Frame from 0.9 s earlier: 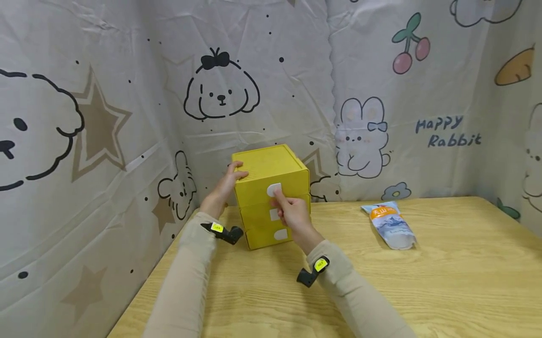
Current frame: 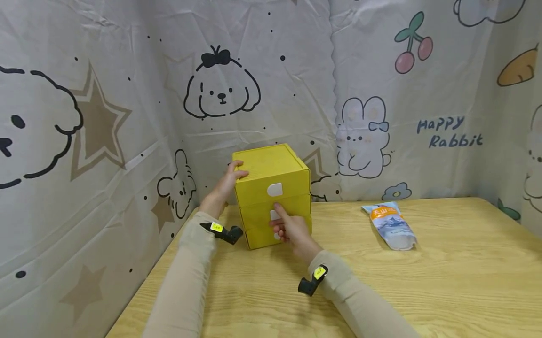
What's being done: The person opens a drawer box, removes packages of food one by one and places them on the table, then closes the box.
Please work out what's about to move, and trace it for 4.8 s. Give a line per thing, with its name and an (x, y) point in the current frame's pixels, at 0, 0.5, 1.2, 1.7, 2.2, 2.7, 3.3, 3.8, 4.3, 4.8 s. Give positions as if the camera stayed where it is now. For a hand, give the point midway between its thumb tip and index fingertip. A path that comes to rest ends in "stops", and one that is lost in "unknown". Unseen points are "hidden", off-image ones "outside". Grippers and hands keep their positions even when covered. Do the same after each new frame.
right hand: (272, 212) (273, 213) (274, 214) (274, 215) (274, 216) (275, 217) (276, 219) (277, 221) stops

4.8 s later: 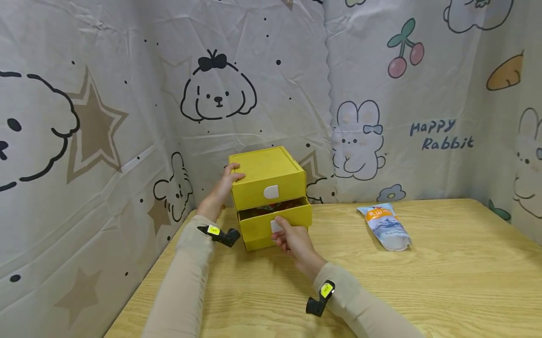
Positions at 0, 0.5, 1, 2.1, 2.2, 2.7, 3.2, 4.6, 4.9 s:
right hand: (274, 224) (274, 225) (275, 228) (276, 230) (276, 230) (277, 232) (278, 236) stops

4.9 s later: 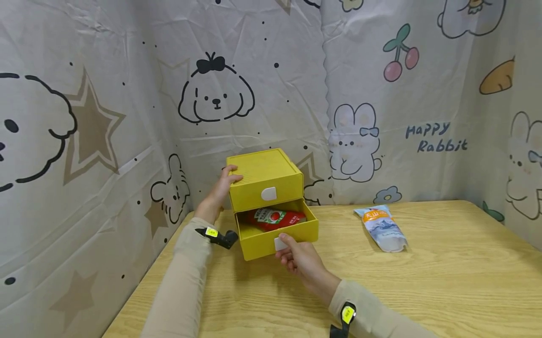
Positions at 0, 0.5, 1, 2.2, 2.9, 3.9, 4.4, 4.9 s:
yellow middle drawer with white tab: (277, 231) (277, 231) (277, 232) (279, 236) (280, 238) (281, 241) stops
right hand: (278, 241) (278, 241) (278, 244) (280, 249) (281, 251) (283, 257) (284, 259) (285, 263)

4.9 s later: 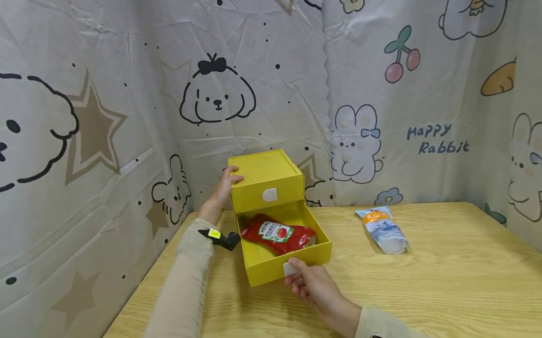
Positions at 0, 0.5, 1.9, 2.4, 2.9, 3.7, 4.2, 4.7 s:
right hand: (286, 264) (287, 266) (285, 280) (285, 279) (290, 290) (281, 235) (277, 242) (278, 239)

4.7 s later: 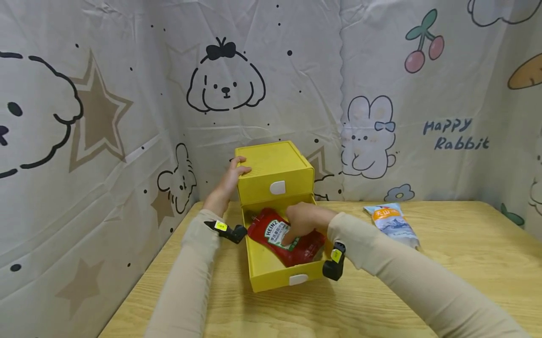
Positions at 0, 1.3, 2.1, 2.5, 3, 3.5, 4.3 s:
red Heinz ketchup pouch: (286, 237) (288, 229) (296, 227) (304, 226) (317, 224) (328, 218) (347, 214)
right hand: (285, 235) (286, 223) (294, 217) (301, 214) (315, 213) (324, 208) (343, 205)

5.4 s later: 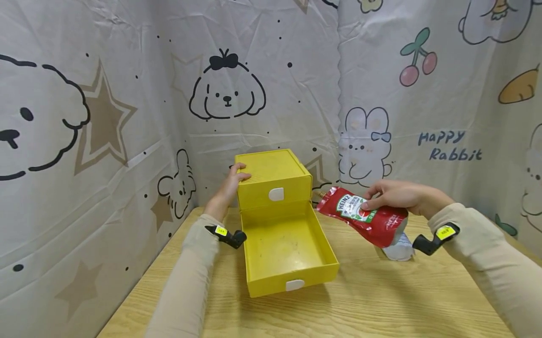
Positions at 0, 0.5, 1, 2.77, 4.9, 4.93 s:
red Heinz ketchup pouch: (365, 215) (370, 214) (383, 210) hidden hidden hidden
right hand: (359, 203) (364, 204) (378, 204) unknown

